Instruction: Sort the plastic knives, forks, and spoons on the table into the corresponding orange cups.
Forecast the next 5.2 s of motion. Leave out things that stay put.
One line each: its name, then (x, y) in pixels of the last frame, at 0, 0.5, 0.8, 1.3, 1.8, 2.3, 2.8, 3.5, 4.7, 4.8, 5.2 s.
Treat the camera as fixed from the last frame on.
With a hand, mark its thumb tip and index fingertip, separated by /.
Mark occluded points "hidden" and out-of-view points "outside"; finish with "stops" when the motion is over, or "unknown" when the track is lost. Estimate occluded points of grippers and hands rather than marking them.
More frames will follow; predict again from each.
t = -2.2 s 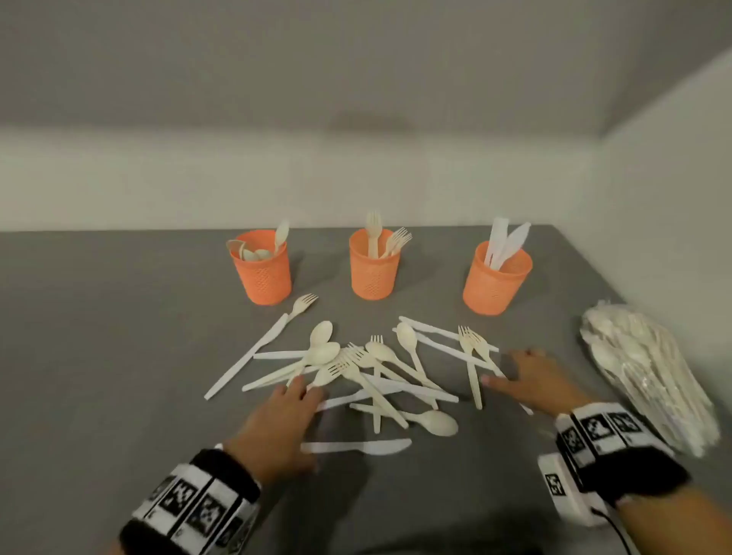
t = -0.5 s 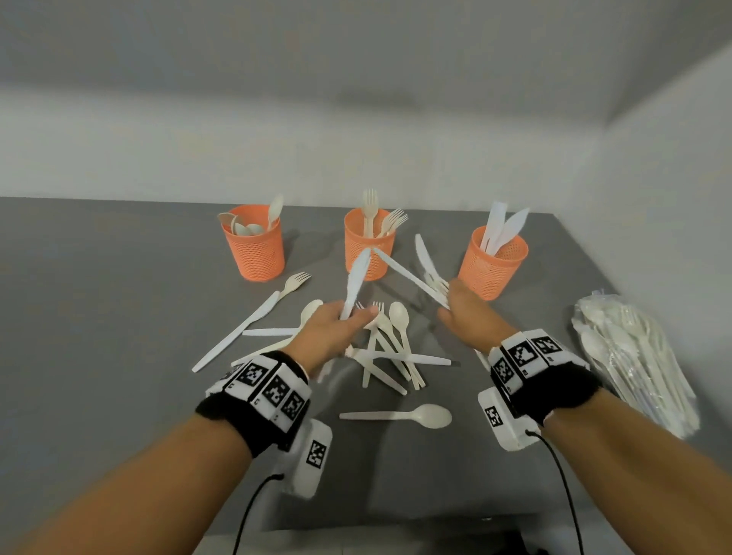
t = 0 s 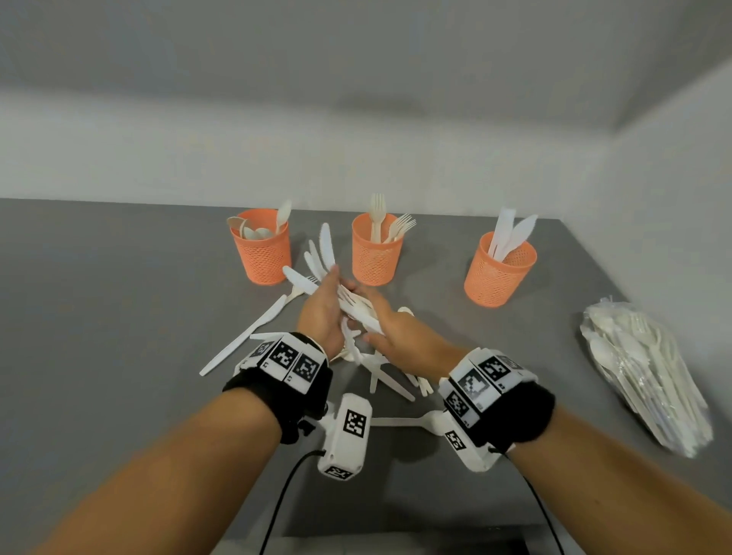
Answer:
bunch of mixed plastic cutlery: (337, 292) (314, 298) (349, 304) (313, 300) (302, 314) (345, 310) (408, 316) (412, 295) (424, 257) (433, 258) (431, 256)
bunch of white plastic knives: hidden hidden hidden hidden hidden hidden hidden (457, 273) (583, 170) (592, 152) (523, 234)
left hand: (336, 265)/(351, 286) (337, 268)/(336, 288) (372, 295)/(370, 301) (337, 283)/(333, 305) (324, 298)/(322, 312) (375, 282)/(374, 303) (423, 293)/(427, 308) (430, 280)/(433, 278) (442, 251)/(439, 258) (449, 256)/(449, 258) (447, 263)/(450, 252)
right hand: (364, 333)/(357, 284) (368, 279)/(358, 291) (358, 257)/(346, 260) (366, 377)/(420, 331) (412, 342)/(422, 333) (385, 294)/(374, 293) (403, 304)/(407, 344) (458, 300)/(461, 299) (547, 206)/(544, 197) (554, 193)/(552, 188) (508, 223)/(534, 198)

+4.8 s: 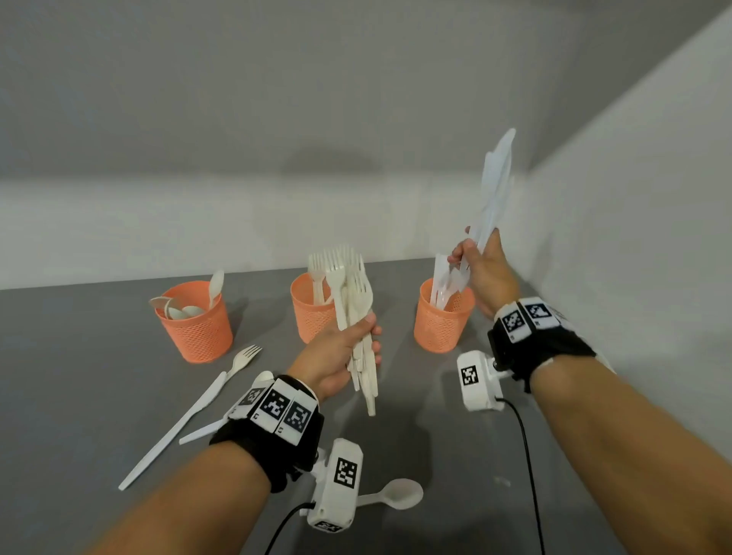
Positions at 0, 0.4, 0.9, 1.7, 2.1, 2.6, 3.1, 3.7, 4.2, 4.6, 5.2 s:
bunch of mixed plastic cutlery: (356, 323) (354, 321) (327, 300) (310, 308) (347, 315) (335, 322) (323, 331) (303, 327) (305, 299) hidden hidden
bunch of white plastic knives: (488, 206) (451, 282) stops
white plastic knife: hidden hidden hidden (413, 347) (446, 275) hidden hidden hidden hidden hidden hidden
bunch of white plastic forks: hidden hidden hidden hidden hidden (370, 313) (359, 309) (340, 301) (331, 292) (325, 272) (325, 313)
white plastic spoon: hidden hidden hidden hidden hidden hidden hidden hidden hidden (257, 315) (237, 320)
left hand: (376, 315)/(376, 317) (375, 322)/(377, 311) (360, 298)/(359, 304) (317, 284)/(331, 279) (361, 312)/(366, 312) (354, 316)/(367, 311) (346, 330)/(356, 336) (317, 314)/(335, 316) (318, 333)/(304, 285) (263, 307)/(276, 298) (247, 301)/(253, 308)
right hand: (467, 242)/(464, 238) (434, 271)/(455, 245) (359, 347)/(364, 349) (431, 368)/(431, 363) (455, 284)/(454, 260) (376, 283)/(365, 291) (329, 288)/(325, 298) (328, 295)/(318, 309) (301, 295)/(293, 292) (320, 240)/(310, 239) (283, 286)/(302, 299)

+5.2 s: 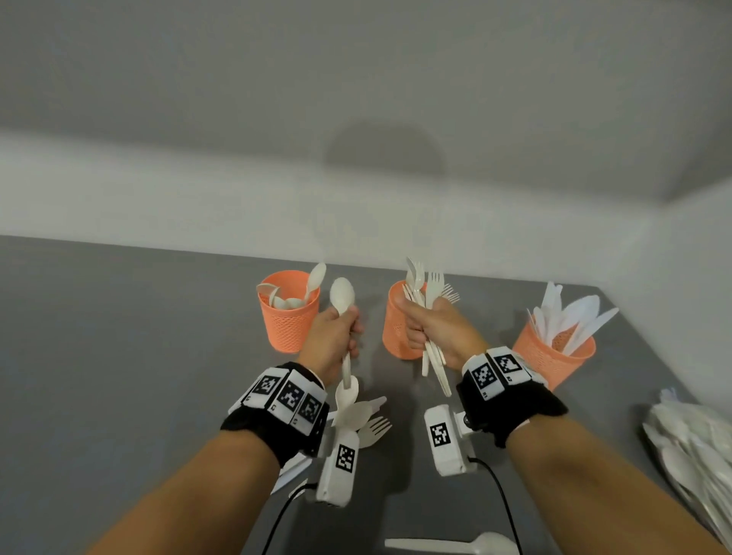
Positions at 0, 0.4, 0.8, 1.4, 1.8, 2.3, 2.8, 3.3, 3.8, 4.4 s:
bunch of white plastic forks: (430, 332) (452, 239) (420, 293) stops
white plastic spoon: (344, 324) (335, 318) (317, 306) (248, 283) (270, 282) (319, 301) (304, 280) (294, 265) hidden hidden
small white plastic fork: hidden hidden hidden hidden (347, 298) (427, 276) hidden hidden hidden hidden
left hand: (356, 306)/(363, 315) (338, 308)/(354, 305) (322, 291)/(338, 290) (250, 260)/(271, 266) (273, 260)/(292, 265) (326, 292)/(325, 265) unknown
right hand: (396, 297)/(418, 316) (429, 218)/(426, 222) (413, 227)/(432, 204) (318, 310)/(321, 313) (347, 316)/(342, 303) (434, 269)/(426, 262) unknown

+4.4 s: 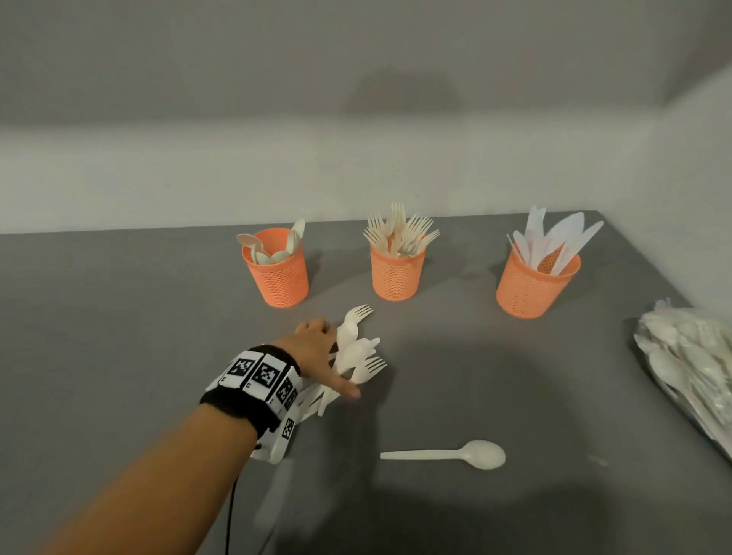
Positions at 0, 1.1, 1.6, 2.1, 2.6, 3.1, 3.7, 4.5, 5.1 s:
bunch of plastic spoons, forks and knives: hidden hidden hidden hidden (399, 312) (353, 284) (392, 301) (420, 315) (417, 304)
white plastic knife: hidden hidden hidden hidden hidden (416, 324) (602, 184) hidden hidden
white plastic knife: hidden hidden hidden hidden hidden hidden hidden (430, 268) (588, 211)

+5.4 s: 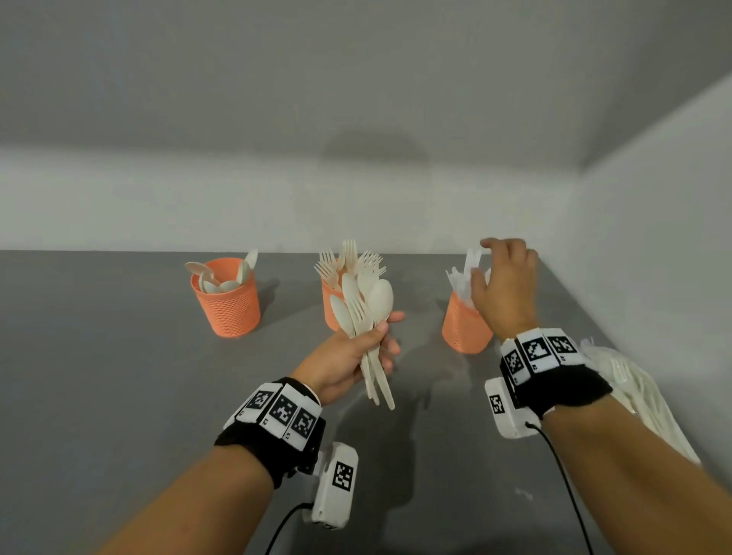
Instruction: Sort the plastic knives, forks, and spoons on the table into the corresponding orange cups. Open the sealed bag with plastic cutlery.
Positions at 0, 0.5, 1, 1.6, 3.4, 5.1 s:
bunch of plastic spoons, forks and knives: (367, 332) (353, 347) (330, 332) (269, 324) (217, 273) (217, 273)
white plastic forks: hidden (402, 244) (343, 291) (365, 212) hidden hidden
left hand: (388, 321)/(406, 316) (372, 331)/(386, 337) (342, 331)/(353, 322) (273, 304)/(276, 309) unknown
right hand: (477, 269)/(482, 250) (425, 201)/(412, 213) (317, 310)/(327, 309) (354, 198)/(358, 182) unknown

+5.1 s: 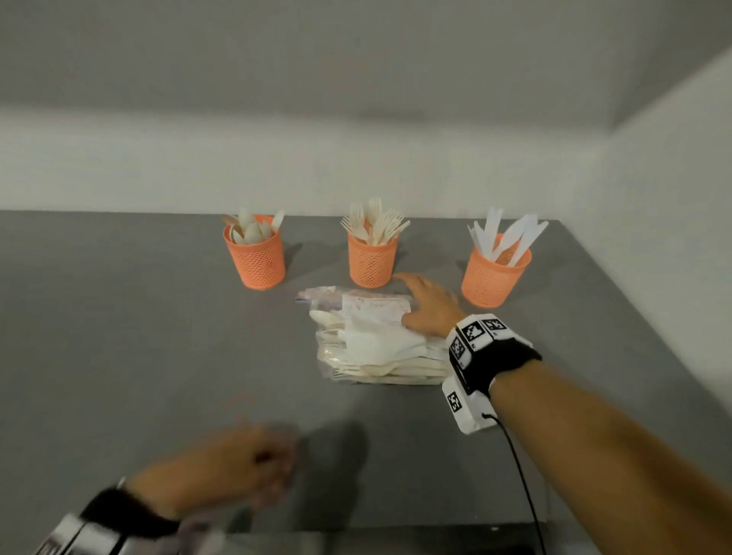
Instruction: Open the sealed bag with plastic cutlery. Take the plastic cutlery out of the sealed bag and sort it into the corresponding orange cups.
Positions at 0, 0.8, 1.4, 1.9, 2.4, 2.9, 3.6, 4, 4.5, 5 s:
clear zip bag of plastic cutlery: hidden (382, 355) (376, 351) (382, 347) (365, 304) (358, 307) (349, 320) (348, 325) (348, 322) (353, 326)
thick bunch of mixed plastic cutlery: hidden hidden hidden hidden hidden hidden (344, 315) (346, 313) (367, 280) (399, 254)

